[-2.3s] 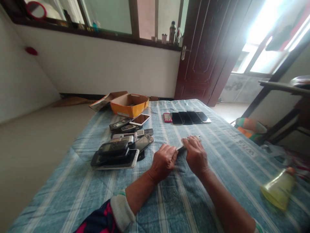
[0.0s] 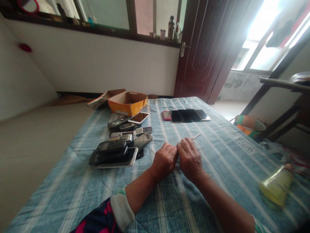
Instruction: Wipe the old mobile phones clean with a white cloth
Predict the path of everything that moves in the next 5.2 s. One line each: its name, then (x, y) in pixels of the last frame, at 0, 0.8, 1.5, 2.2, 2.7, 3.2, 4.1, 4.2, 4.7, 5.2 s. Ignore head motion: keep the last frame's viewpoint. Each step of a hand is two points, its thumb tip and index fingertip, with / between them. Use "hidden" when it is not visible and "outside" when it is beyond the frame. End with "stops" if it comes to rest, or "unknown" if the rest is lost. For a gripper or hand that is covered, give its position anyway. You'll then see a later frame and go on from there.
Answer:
white smartphone: (186, 142) (186, 145) (185, 145) (182, 139) (182, 136) (181, 136) (183, 136) (183, 136) (184, 135) (181, 135)
left hand: (179, 152)/(179, 154) (177, 151)/(180, 152) (175, 151)/(179, 147) (183, 147)/(183, 145) (186, 143)/(186, 143) (188, 142)/(187, 144) (189, 145)/(191, 139) (189, 145)/(190, 139) (189, 143)/(189, 138) (188, 143)/(187, 139)
right hand: (180, 150)/(175, 148) (190, 146)/(182, 145) (191, 146)/(181, 143) (194, 145)/(187, 137) (191, 146)/(184, 138) (191, 143)/(183, 138) stops

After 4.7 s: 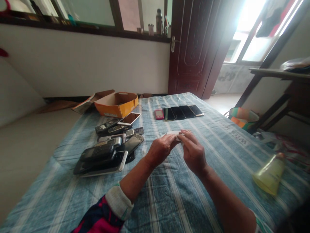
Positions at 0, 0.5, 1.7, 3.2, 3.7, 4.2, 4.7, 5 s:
white smartphone: (174, 135) (171, 135) (179, 137) (177, 139) (177, 139) (177, 139) (180, 138) (181, 138)
small white cloth: (178, 138) hidden (191, 139) hidden hidden hidden hidden hidden
left hand: (180, 143)/(181, 137) (179, 143)/(179, 138) (168, 140)/(170, 136) (171, 142)/(170, 144) (171, 142)/(170, 144) (172, 143)/(170, 145) (173, 144)/(173, 142) (172, 144)/(172, 146)
right hand: (185, 141)/(175, 138) (184, 143)/(173, 138) (192, 140)/(188, 136) (186, 141)/(177, 134) (186, 140)/(177, 134) (182, 141)/(175, 141) (189, 138)/(182, 139) (179, 143)/(172, 145)

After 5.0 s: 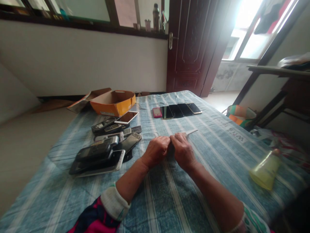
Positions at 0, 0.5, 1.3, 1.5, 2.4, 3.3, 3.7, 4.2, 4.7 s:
left hand: (170, 143)/(170, 145) (171, 143)/(170, 145) (173, 148)/(175, 141) (172, 146)/(176, 141) unknown
right hand: (177, 142)/(170, 143) (176, 141)/(170, 141) (185, 139)/(179, 141) (185, 138)/(179, 140) (184, 139)/(179, 142) (187, 137)/(182, 136) (179, 142)/(171, 135) (178, 141)/(171, 136) (187, 138)/(179, 138)

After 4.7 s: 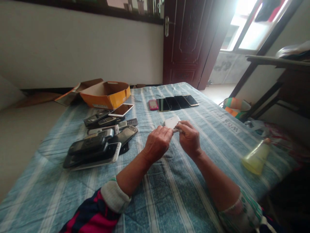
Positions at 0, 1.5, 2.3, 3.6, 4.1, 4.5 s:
white smartphone: (172, 124) (168, 124) (167, 124) (165, 127) (166, 129) (163, 130)
small white cloth: (178, 128) hidden hidden (177, 129) (178, 134) (168, 142)
left hand: (172, 134)/(171, 133) (174, 133)/(173, 130) (174, 136)/(175, 129) (170, 139)/(170, 133) (162, 143)/(167, 136) (162, 144)/(163, 132)
right hand: (183, 130)/(174, 130) (176, 130)/(167, 125) (176, 131)/(168, 129) (182, 132)/(174, 125) (180, 136)/(173, 131) (172, 144)/(164, 140)

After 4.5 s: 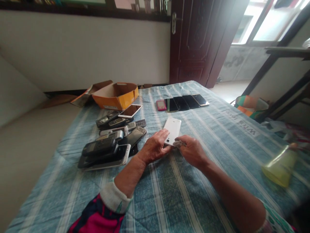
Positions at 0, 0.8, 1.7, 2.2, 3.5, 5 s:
white smartphone: (172, 131) (169, 134) stops
small white cloth: (178, 144) (174, 128) (172, 126) (173, 120) (181, 123) (175, 124)
left hand: (172, 146)/(172, 133) (170, 147)/(168, 129) (164, 150)/(164, 135) (165, 151)/(164, 136) stops
right hand: (182, 146)/(173, 142) (176, 134)/(169, 129) (172, 136)/(165, 130) (174, 126)/(170, 124) (184, 124)/(178, 123) (178, 125)/(172, 126)

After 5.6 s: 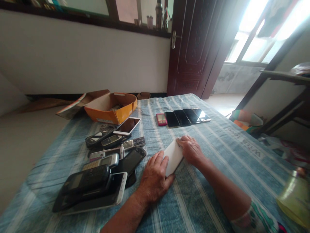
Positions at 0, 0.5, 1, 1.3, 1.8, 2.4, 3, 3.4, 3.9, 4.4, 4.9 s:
small white cloth: (180, 140) (179, 143) (180, 143) (178, 140) (178, 140) (180, 143) (180, 141) (180, 146) (166, 156) (160, 153) (167, 149)
right hand: (182, 145)/(176, 143) (183, 146)/(177, 144) (183, 146)/(178, 145) (181, 143)/(177, 142) (181, 144)/(177, 141) (183, 146)/(179, 143) (183, 146)/(181, 149) (177, 155)/(176, 158) (173, 165)/(164, 163) (166, 163)/(157, 161) (172, 157)/(164, 154)

